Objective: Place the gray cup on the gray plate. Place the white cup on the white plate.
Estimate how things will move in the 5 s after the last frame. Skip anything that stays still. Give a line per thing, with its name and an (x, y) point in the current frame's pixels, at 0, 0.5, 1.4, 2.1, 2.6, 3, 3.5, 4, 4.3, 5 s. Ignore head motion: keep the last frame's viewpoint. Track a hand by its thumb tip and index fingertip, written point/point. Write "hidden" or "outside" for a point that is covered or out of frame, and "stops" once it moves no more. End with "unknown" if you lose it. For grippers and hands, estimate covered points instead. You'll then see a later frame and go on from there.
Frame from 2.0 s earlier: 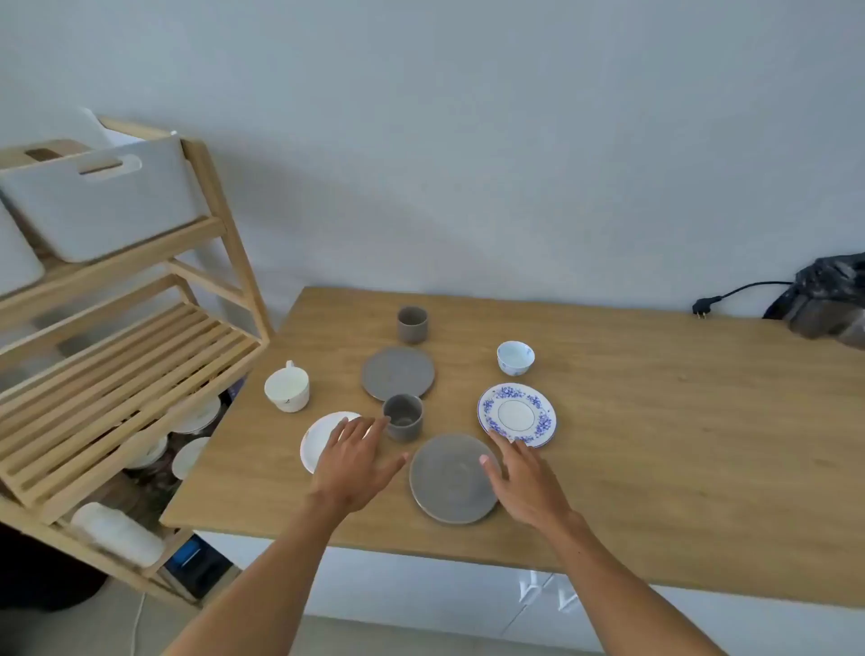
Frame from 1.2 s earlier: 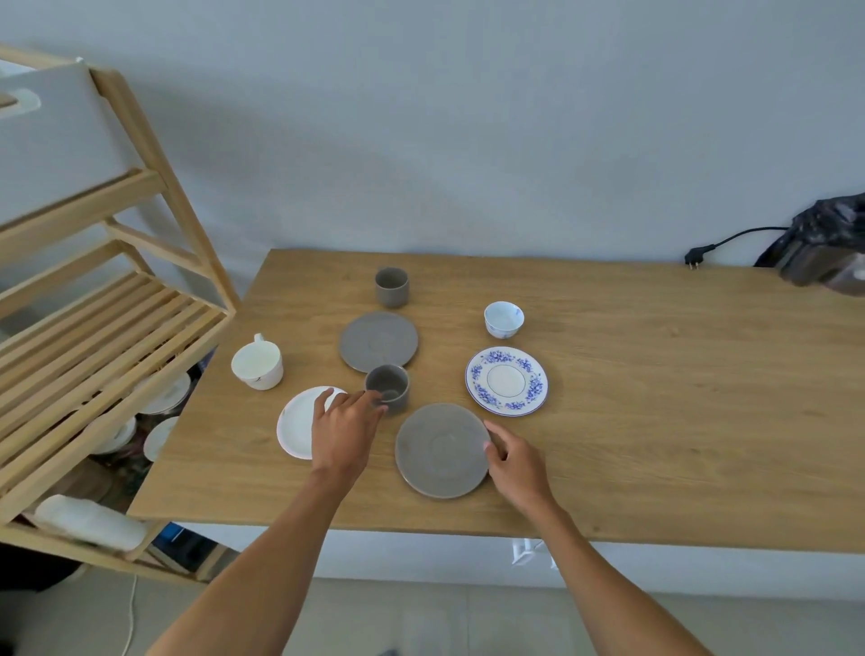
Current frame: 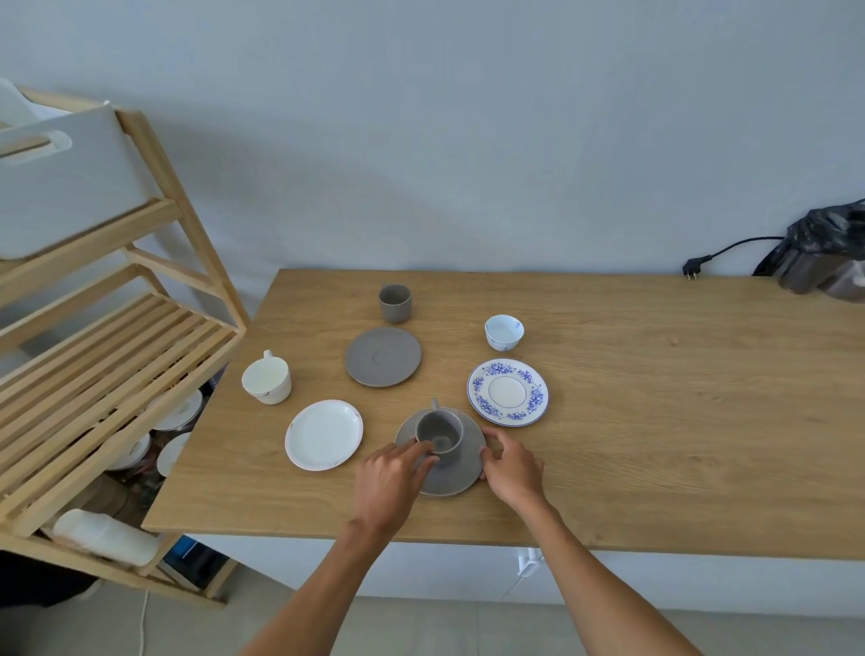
white cup with handle: (266, 379) (266, 379) (266, 379) (266, 379) (265, 376) (259, 375) (282, 388) stops
plain white plate: (323, 434) (323, 434) (323, 434) (323, 434) (317, 432) (301, 414) stops
left hand: (433, 462)/(430, 451) (434, 460)/(431, 445) (306, 451)/(292, 429) (250, 405)/(244, 381) (253, 396)/(256, 389) (247, 399)/(249, 389) (273, 413)/(273, 405) (279, 417)/(275, 403) (277, 419)/(270, 398) (309, 312)/(313, 299)
right hand: (481, 443)/(476, 432) (481, 442)/(477, 431) (457, 499)/(444, 483) (345, 446)/(353, 417) (344, 441)/(355, 414) (329, 424)/(337, 398) (322, 413)/(330, 389) (322, 413)/(332, 389) (321, 412)/(331, 388) (396, 345)/(394, 333)

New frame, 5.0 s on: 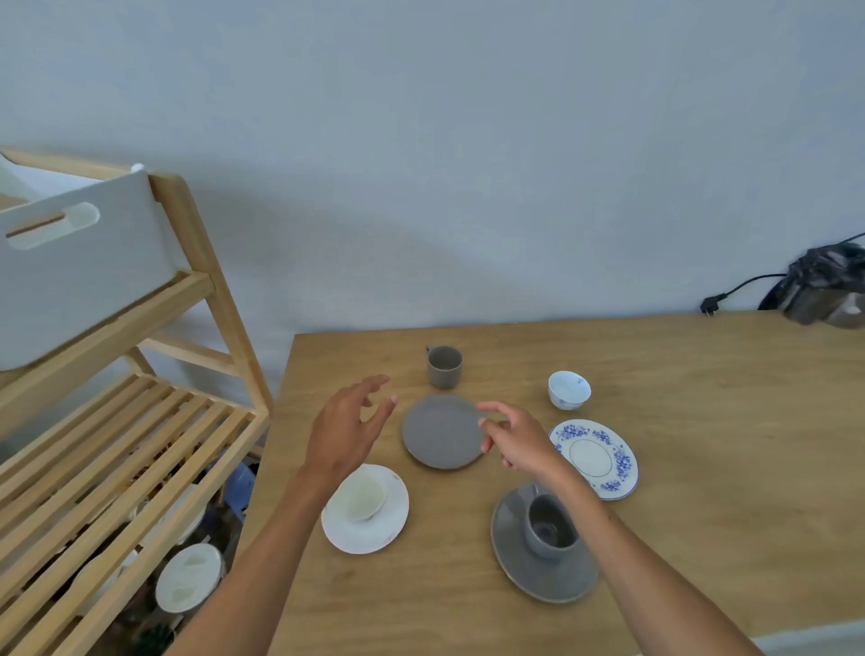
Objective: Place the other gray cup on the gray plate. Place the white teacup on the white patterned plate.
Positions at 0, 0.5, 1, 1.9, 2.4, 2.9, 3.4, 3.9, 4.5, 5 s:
small gray cup: (443, 367) (443, 367) (447, 362) (429, 371) (430, 392) stops
small gray plate: (443, 431) (443, 431) (447, 432) (444, 412) stops
left hand: (393, 395)/(389, 378) (446, 373)/(439, 356) (449, 372)/(447, 359) (434, 384)/(430, 376) (431, 402)/(426, 394) (435, 403)/(432, 394) (430, 404)/(427, 381) (513, 394)/(513, 383) (564, 399)/(566, 381) (558, 405)/(560, 395)
right hand: (484, 420)/(474, 405) (490, 426)/(484, 408) (480, 423)/(476, 406) (472, 405)/(470, 392) (475, 401)/(472, 389) (473, 402)/(470, 389) (479, 401)/(472, 392) (566, 418)/(549, 405) (631, 454)/(631, 433) (628, 450)/(621, 432)

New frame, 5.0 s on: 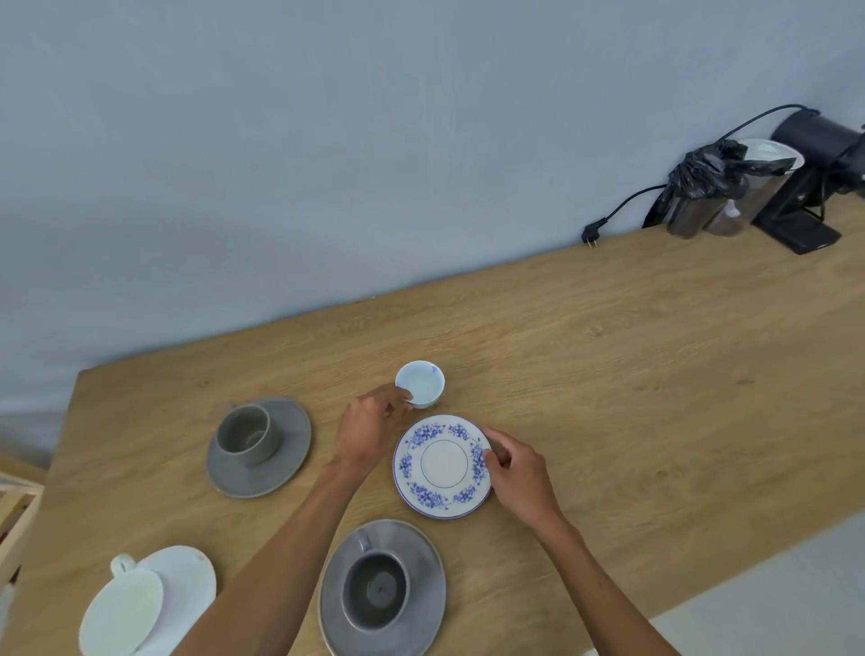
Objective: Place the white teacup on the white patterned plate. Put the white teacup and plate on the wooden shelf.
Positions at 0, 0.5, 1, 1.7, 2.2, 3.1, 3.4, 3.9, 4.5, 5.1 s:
small bluish-white teacup: (419, 383) (419, 410) (430, 427) (430, 428) (427, 429) (194, 507) outside outside outside outside
white plate with blue pattern: (443, 465) (431, 446) (429, 443) (429, 443) (428, 442) (195, 538) outside outside outside outside
left hand: (406, 410)/(409, 396) (404, 437)/(406, 424) (412, 451)/(417, 440) (393, 448)/(387, 422) (390, 455)/(387, 430) (134, 577)/(128, 539) outside outside outside outside
right hand: (486, 449)/(480, 426) (472, 431)/(466, 412) (470, 429)/(464, 411) (469, 436)/(464, 412) (467, 437)/(461, 410) (268, 493)/(249, 457) (80, 653)/(54, 612) outside outside outside

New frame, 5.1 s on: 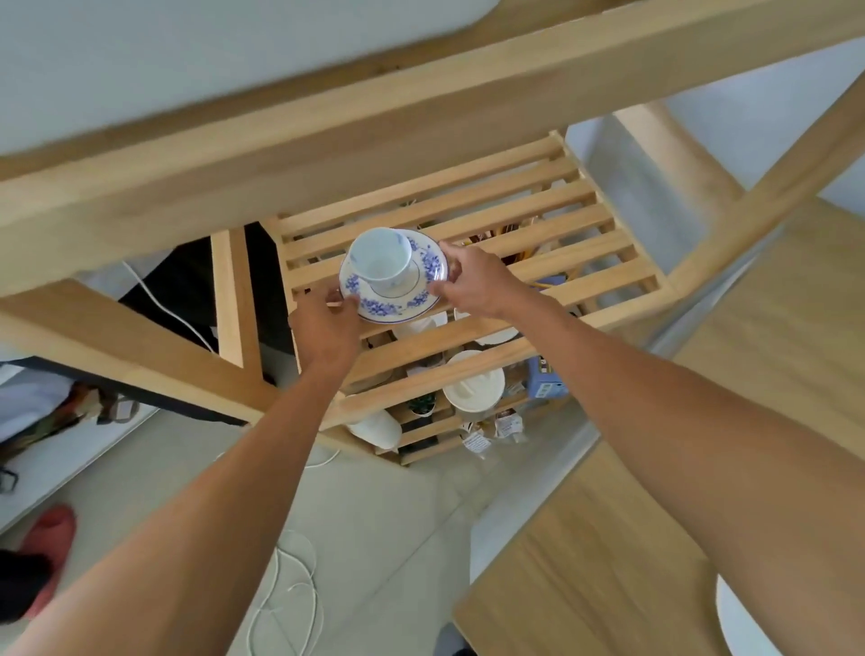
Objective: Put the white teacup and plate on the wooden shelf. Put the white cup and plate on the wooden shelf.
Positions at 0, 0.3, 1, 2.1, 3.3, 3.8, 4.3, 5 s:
white cup with handle: outside outside outside outside outside (845, 617) (691, 435) (503, 227)
plain white plate: (743, 622) (743, 622) (743, 622) (743, 622) (793, 627) (769, 599) (651, 449) (500, 256)
small bluish-white teacup: (384, 261) (384, 259) (353, 215) stops
white plate with blue pattern: (393, 276) (392, 275) (360, 230) stops
left hand: (352, 290)/(342, 278) (401, 321)/(352, 286) (367, 266)/(327, 252) (505, 418)/(465, 357) outside/(746, 581) (725, 627)/(731, 543) (605, 463)/(594, 396) (465, 260)/(474, 239)
right hand: (426, 288)/(425, 250) (419, 317)/(437, 245) (395, 255)/(407, 225) (629, 401)/(596, 343) outside outside (733, 484)/(746, 427) (547, 249)/(547, 221)

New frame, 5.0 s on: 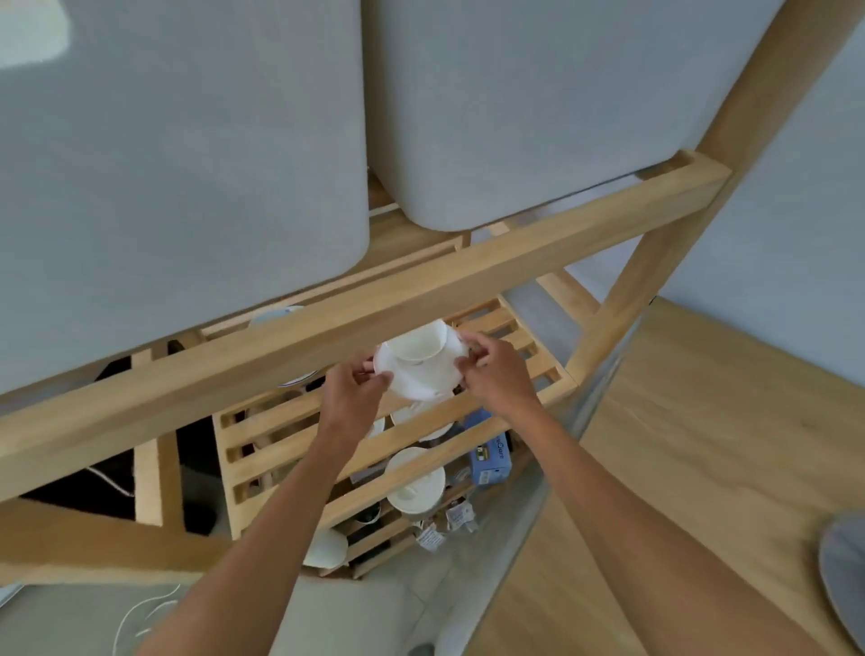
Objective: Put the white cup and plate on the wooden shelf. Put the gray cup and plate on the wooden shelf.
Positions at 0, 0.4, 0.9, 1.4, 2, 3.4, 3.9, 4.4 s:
white cup with handle: (418, 344) (410, 322) (412, 296) (414, 282) stops
plain white plate: (420, 365) (414, 343) (416, 317) (417, 302) (424, 307) stops
small gray cup: outside outside outside outside outside outside outside (713, 449)
small gray plate: (845, 575) (845, 575) (845, 575) (845, 575) (845, 575) outside (854, 569) (672, 463)
left hand: (388, 375)/(393, 356) (387, 354)/(385, 332) (411, 344)/(396, 328) (403, 328)/(392, 319) (443, 371)/(431, 341) (864, 611)/(858, 575) (830, 592)/(829, 544) (635, 486)/(661, 451)
right hand: (459, 356)/(457, 331) (450, 338)/(445, 318) (431, 337)/(450, 308) (433, 322)/(452, 295) (505, 369)/(497, 345) outside outside (752, 508)/(768, 451)

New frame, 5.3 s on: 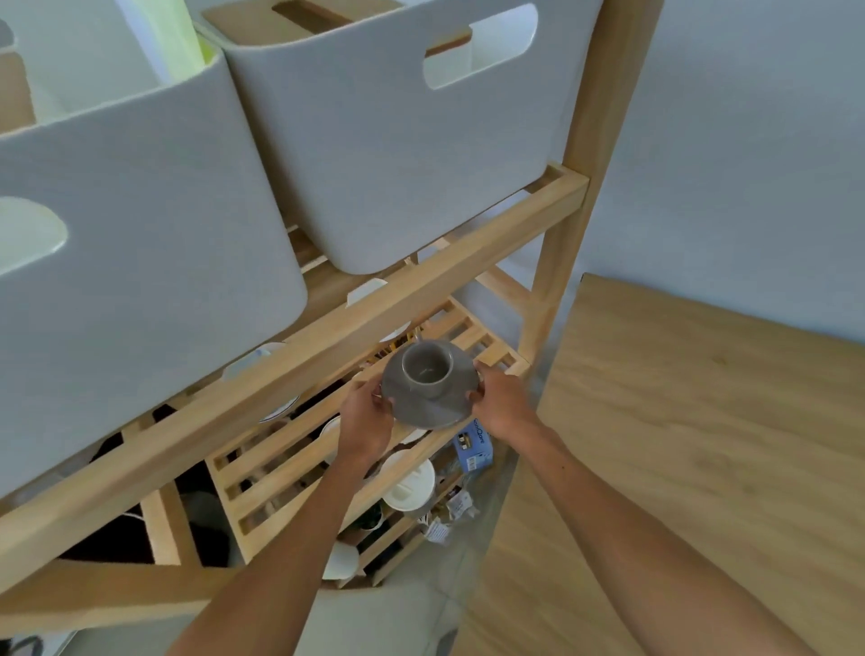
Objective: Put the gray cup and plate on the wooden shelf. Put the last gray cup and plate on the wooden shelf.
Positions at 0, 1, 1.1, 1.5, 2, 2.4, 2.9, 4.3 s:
left hand: (387, 403)/(399, 392) (424, 416)/(398, 372) (424, 415)/(400, 371) (420, 424)/(400, 390) (589, 506)/(555, 462) outside outside outside
right hand: (467, 390)/(472, 361) (451, 413)/(468, 366) (450, 411)/(468, 364) (464, 408)/(471, 372) (640, 483)/(616, 448) outside outside outside

